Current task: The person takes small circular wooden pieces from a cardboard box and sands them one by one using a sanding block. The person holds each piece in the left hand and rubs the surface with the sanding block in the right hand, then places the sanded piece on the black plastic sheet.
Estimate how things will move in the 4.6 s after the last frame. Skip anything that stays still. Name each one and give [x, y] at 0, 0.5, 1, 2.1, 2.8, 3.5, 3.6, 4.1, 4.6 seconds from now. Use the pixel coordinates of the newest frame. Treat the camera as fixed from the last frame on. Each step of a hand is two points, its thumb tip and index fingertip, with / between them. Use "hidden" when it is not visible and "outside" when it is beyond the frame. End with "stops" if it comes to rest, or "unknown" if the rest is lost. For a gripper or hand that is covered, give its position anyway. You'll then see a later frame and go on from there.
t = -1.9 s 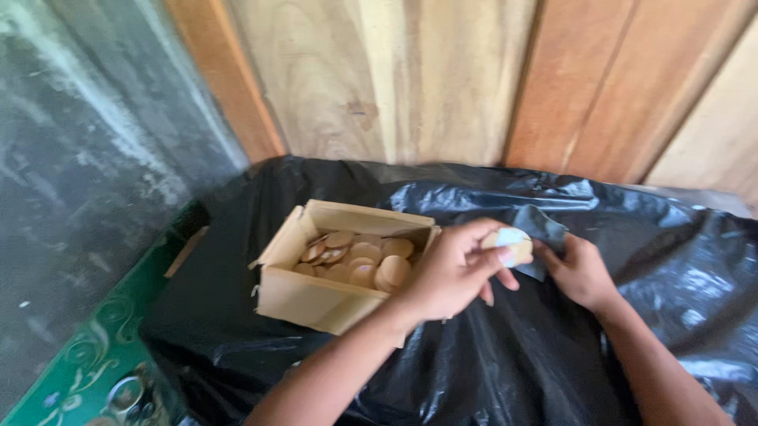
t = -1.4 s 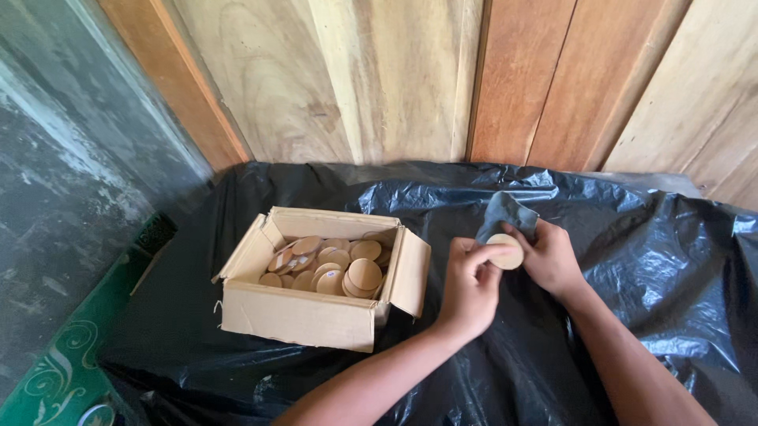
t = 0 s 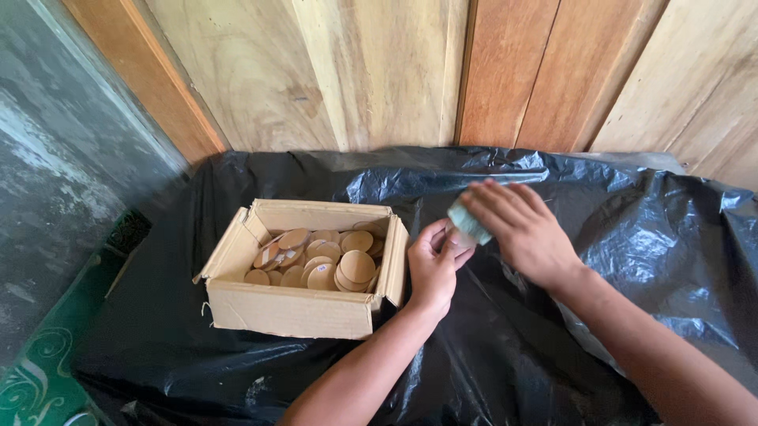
gray-green sandpaper piece: [470, 220] [472, 239] [483, 234] [495, 227] [479, 247] [477, 243] [491, 230] [485, 236] [477, 245]
right hand: [495, 221]/[462, 198] [497, 246]/[458, 230] [507, 240]/[474, 224] [522, 239]/[485, 220] [500, 254]/[468, 243] [494, 251]/[471, 244] [512, 243]/[482, 231] [503, 247]/[475, 239] [494, 260]/[473, 260]

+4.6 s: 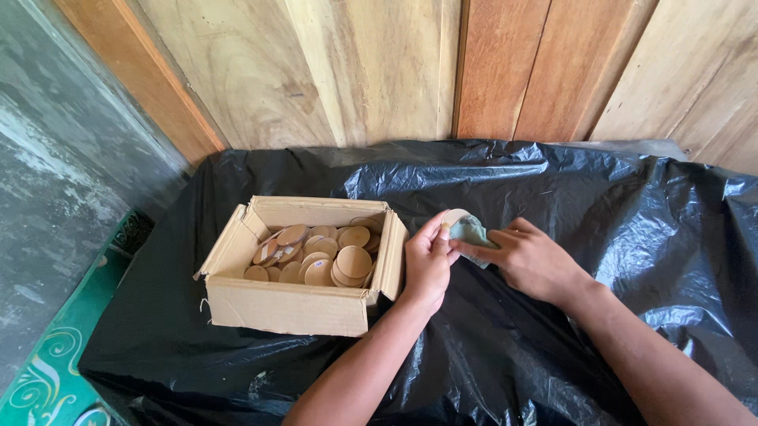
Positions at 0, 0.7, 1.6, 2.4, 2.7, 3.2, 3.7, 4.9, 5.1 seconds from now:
small round wooden disc: [456, 220] [455, 222] [462, 227] [457, 227] [463, 232] [459, 234] [467, 240] [457, 230] [459, 230]
gray-green sandpaper piece: [473, 239] [476, 236] [486, 220] [481, 230] [483, 222] [478, 236] [488, 221] [478, 237] [485, 230]
right hand: [489, 254]/[469, 253] [495, 246]/[466, 239] [512, 239]/[475, 223] [512, 249]/[477, 208] [509, 233]/[472, 217] [502, 247]/[475, 248] [509, 235]/[481, 233] [502, 248]/[468, 249] [507, 235]/[473, 230]

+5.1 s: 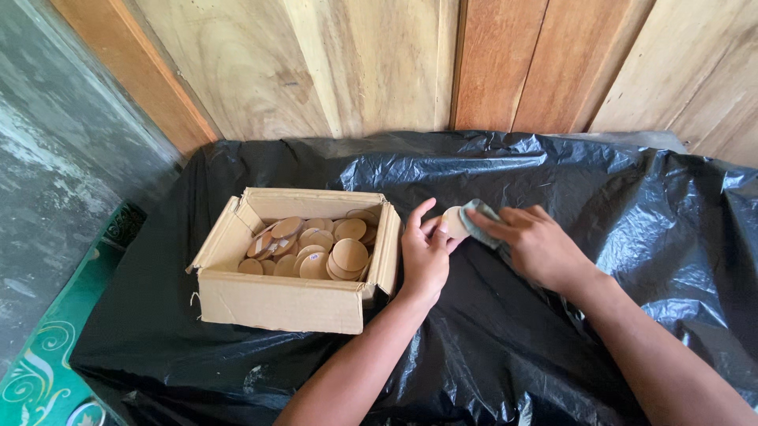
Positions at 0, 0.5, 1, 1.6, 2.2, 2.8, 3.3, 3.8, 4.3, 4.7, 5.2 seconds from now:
gray-green sandpaper piece: [482, 222] [470, 235] [472, 224] [469, 234] [472, 230] [474, 226] [471, 233] [477, 214] [474, 218] [476, 217] [467, 232]
left hand: [444, 224]/[434, 199] [440, 222]/[432, 200] [443, 220]/[432, 207] [444, 221]/[434, 206] [444, 221]/[436, 205] [446, 221]/[446, 207] [447, 222]/[449, 209] [453, 223]/[453, 208] [452, 225]/[452, 206] [451, 224]/[450, 205] [443, 220]/[442, 204]
right hand: [505, 227]/[470, 222] [488, 244]/[462, 241] [490, 236]/[460, 224] [481, 243]/[457, 239] [495, 243]/[462, 231] [488, 240]/[465, 236] [485, 245]/[462, 236] [489, 231]/[469, 218] [493, 234]/[466, 225] [492, 238]/[470, 230] [482, 247]/[462, 246]

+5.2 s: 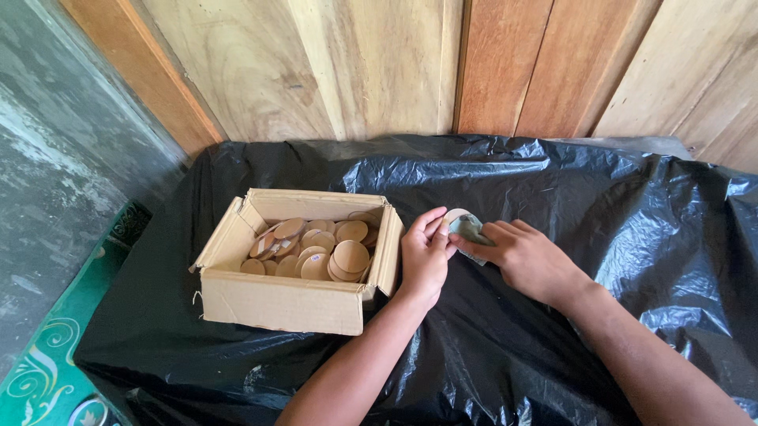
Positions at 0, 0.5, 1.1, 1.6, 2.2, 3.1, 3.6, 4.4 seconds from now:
gray-green sandpaper piece: [469, 235] [481, 221] [486, 215] [475, 226] [475, 226] [475, 225] [471, 236] [472, 228]
right hand: [484, 250]/[464, 250] [492, 240]/[472, 235] [496, 234]/[474, 220] [485, 240]/[464, 235] [489, 242]/[471, 238] [491, 242]/[469, 238] [485, 252]/[462, 250] [491, 244]/[465, 244]

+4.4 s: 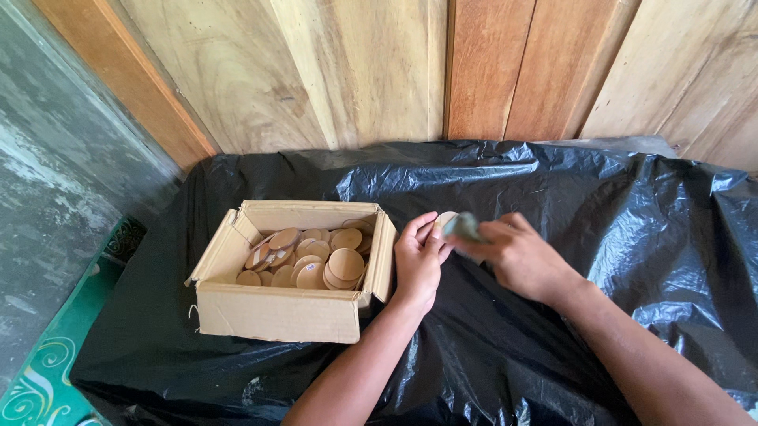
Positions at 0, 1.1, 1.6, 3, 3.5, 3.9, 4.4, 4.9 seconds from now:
small round wooden disc: [445, 225] [446, 223] [448, 227] [456, 236] [458, 233] [445, 226] [448, 228] [459, 234]
gray-green sandpaper piece: [463, 232] [463, 237] [476, 220] [471, 227] [480, 217] [474, 222] [467, 223] [475, 214]
left hand: [436, 228]/[434, 213] [435, 228]/[430, 211] [434, 229]/[426, 214] [448, 232]/[450, 220] [444, 232]/[440, 213] [431, 228]/[425, 213] [437, 226]/[438, 212] [444, 230]/[440, 210]
right hand: [483, 247]/[457, 248] [489, 252]/[461, 252] [501, 238]/[466, 233] [492, 244]/[462, 240] [502, 238]/[470, 225] [497, 241]/[464, 229] [489, 244]/[455, 236] [500, 239]/[468, 223]

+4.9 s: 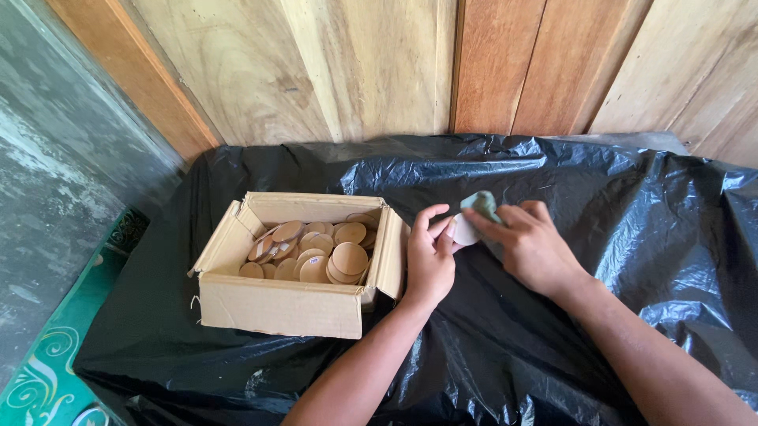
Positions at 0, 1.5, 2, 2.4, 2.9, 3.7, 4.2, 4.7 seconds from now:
small round wooden disc: [464, 230] [453, 219] [451, 222] [454, 222] [456, 223] [462, 226] [456, 224] [457, 220]
gray-green sandpaper piece: [481, 209] [463, 233] [471, 221] [476, 216] [481, 215] [483, 213] [472, 224] [466, 236]
right hand: [506, 235]/[473, 218] [478, 249]/[457, 249] [483, 244]/[463, 237] [487, 239]/[468, 231] [491, 239]/[471, 230] [492, 237]/[473, 227] [484, 246]/[459, 243] [484, 252]/[456, 255]

